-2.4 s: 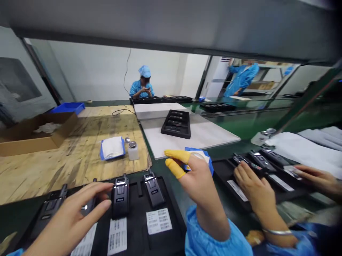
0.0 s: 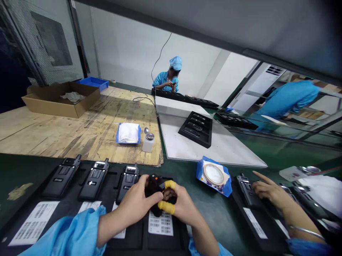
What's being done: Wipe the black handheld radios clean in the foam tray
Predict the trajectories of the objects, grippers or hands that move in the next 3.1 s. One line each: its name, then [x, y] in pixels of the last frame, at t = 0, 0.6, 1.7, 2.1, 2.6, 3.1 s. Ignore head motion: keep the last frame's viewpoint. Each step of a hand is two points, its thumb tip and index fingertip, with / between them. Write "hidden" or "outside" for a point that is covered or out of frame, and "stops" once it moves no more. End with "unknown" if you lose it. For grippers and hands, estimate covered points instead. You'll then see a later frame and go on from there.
black handheld radio: [127, 184] [127, 184] [128, 195] [132, 198] [131, 173] [134, 181]
left hand: [160, 193]/[154, 180] [148, 187]/[148, 174] [129, 202]/[132, 179] [133, 206]/[134, 183] [136, 180]/[132, 159] [135, 174]/[127, 156]
right hand: [159, 204]/[161, 194] [171, 183]/[167, 175] stops

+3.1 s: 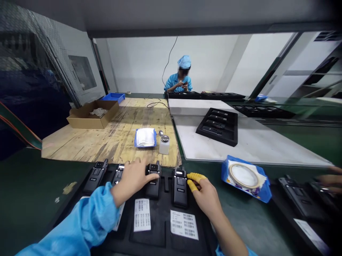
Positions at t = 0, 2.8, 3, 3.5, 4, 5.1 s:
black handheld radio: [118, 176] [129, 175] [127, 181] [129, 171] [125, 180] [125, 180]
black handheld radio: [95, 178] [95, 178] [95, 178] [95, 178] hidden [100, 170]
left hand: [154, 174]/[145, 158] [134, 180]/[123, 158] [130, 186]/[123, 164] [131, 175]/[122, 151] [118, 168]/[110, 154] [104, 167]/[92, 151]
right hand: [191, 181]/[188, 177] [192, 178]/[187, 173] [190, 181]/[186, 177] [190, 183]/[188, 179] [190, 183]/[188, 179] [187, 173]/[185, 168]

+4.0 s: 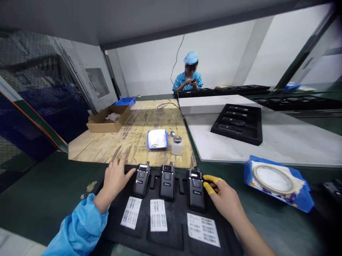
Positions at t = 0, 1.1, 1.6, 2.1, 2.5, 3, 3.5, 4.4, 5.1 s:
black handheld radio: hidden [117, 169] [121, 172] [114, 174] stops
white wiping cloth: [157, 139] [157, 139] [157, 139] [154, 141] [153, 138] [148, 191] [164, 196] [177, 212] [172, 201]
left hand: [132, 168]/[125, 155] [120, 167]/[109, 152] [120, 171]/[116, 158] [114, 183]/[117, 175] [112, 185]/[118, 175] [130, 188]/[137, 191] [151, 199]/[154, 185] [180, 212]/[173, 223] [167, 197]/[173, 202]
right hand: [206, 184]/[203, 180] [202, 173]/[200, 169] [148, 142]/[150, 140] [145, 136]/[148, 137] [146, 130]/[148, 132] [144, 176]/[148, 178] [164, 207]/[164, 189] [182, 201]/[178, 196] [173, 211]/[166, 203]

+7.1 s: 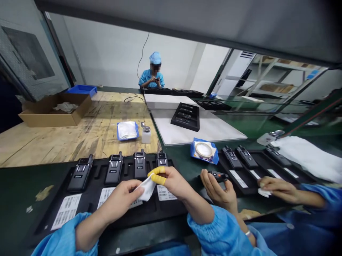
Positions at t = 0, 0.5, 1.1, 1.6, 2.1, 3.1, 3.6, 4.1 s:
black handheld radio: [162, 162] [162, 162] [162, 162] [162, 162] [162, 162] [155, 172] [150, 179] [149, 193]
white wiping cloth: [147, 188] [147, 185] [142, 178] [148, 129] [144, 131] [170, 138] [169, 152] [159, 179]
right hand: [160, 178]/[158, 180] [145, 176]/[144, 171] [149, 182]/[145, 176] [151, 131]/[150, 131] [148, 130]/[146, 133] [180, 145]/[173, 141] [175, 157]/[168, 147] [170, 184]/[157, 178]

